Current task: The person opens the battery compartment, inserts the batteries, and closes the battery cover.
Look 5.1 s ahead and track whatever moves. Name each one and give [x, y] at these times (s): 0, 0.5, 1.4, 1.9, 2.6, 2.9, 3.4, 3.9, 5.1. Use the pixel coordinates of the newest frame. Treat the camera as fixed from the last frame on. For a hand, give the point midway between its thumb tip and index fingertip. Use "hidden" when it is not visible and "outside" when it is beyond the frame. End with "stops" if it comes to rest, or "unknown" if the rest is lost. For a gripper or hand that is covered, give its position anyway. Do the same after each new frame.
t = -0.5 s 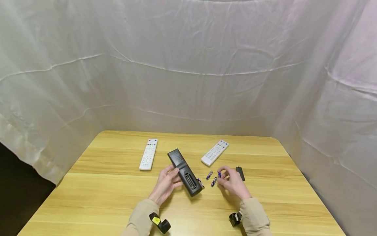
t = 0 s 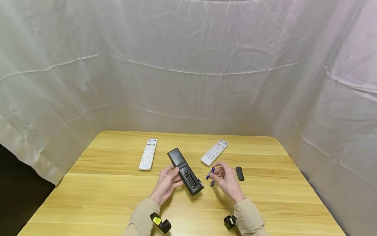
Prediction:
blue and silver battery: [213, 170] [202, 173] [195, 179] [194, 180] [193, 182] [195, 179] [194, 180] [195, 181] hidden
right hand: [213, 172] [203, 175] [196, 181] [194, 182] [193, 183] [194, 181] [194, 183] [194, 182] [192, 179]

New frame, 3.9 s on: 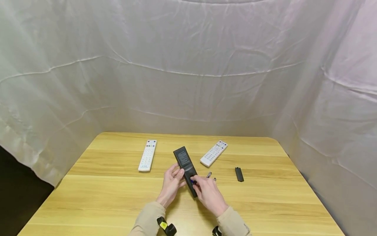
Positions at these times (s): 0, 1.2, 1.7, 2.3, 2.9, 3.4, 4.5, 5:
blue and silver battery: [194, 182] hidden [193, 176] hidden hidden [191, 174] [190, 179] [189, 180]
left hand: [184, 166] [181, 164] [182, 164] [183, 164] [182, 163] [181, 163] [177, 165] [176, 166]
right hand: [193, 183] [192, 180] [193, 177] [192, 177] [195, 179] [194, 182] [205, 176] [215, 178]

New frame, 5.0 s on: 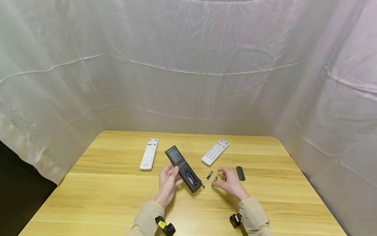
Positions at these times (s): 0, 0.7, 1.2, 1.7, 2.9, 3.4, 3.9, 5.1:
blue and silver battery: [214, 181] [215, 181] [215, 181] [216, 180] [209, 174] [199, 179] [198, 177] [196, 180]
right hand: [216, 177] [215, 184] [216, 185] [217, 184] [212, 176] [205, 182] [203, 182] [202, 184]

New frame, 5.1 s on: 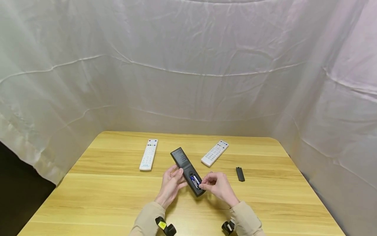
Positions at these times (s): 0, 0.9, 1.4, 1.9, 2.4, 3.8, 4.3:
right hand: [201, 185] [203, 186] [203, 186] [203, 184] [217, 176] [237, 170] [237, 170]

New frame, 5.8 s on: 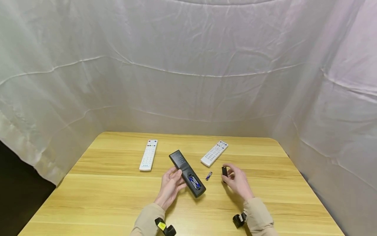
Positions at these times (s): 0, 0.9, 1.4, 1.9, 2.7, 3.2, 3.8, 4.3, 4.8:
black battery cover: [224, 172] [207, 175] [201, 176] [196, 178] stops
right hand: [224, 171] [206, 175] [200, 176] [195, 177] [193, 179] [194, 179] [195, 181] stops

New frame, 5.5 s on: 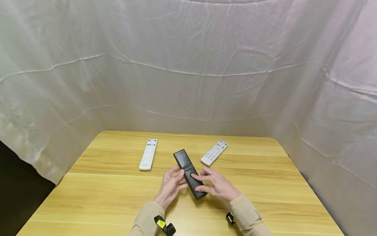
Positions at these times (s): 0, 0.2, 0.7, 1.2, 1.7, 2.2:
black remote control: [190, 174] [190, 174] [190, 173] [189, 172] [183, 167] [175, 163]
left hand: [185, 168] [185, 168] [186, 167] [184, 165] [178, 160] [176, 154]
right hand: [195, 182] [195, 181] [197, 177] [203, 172] [206, 170] [208, 170]

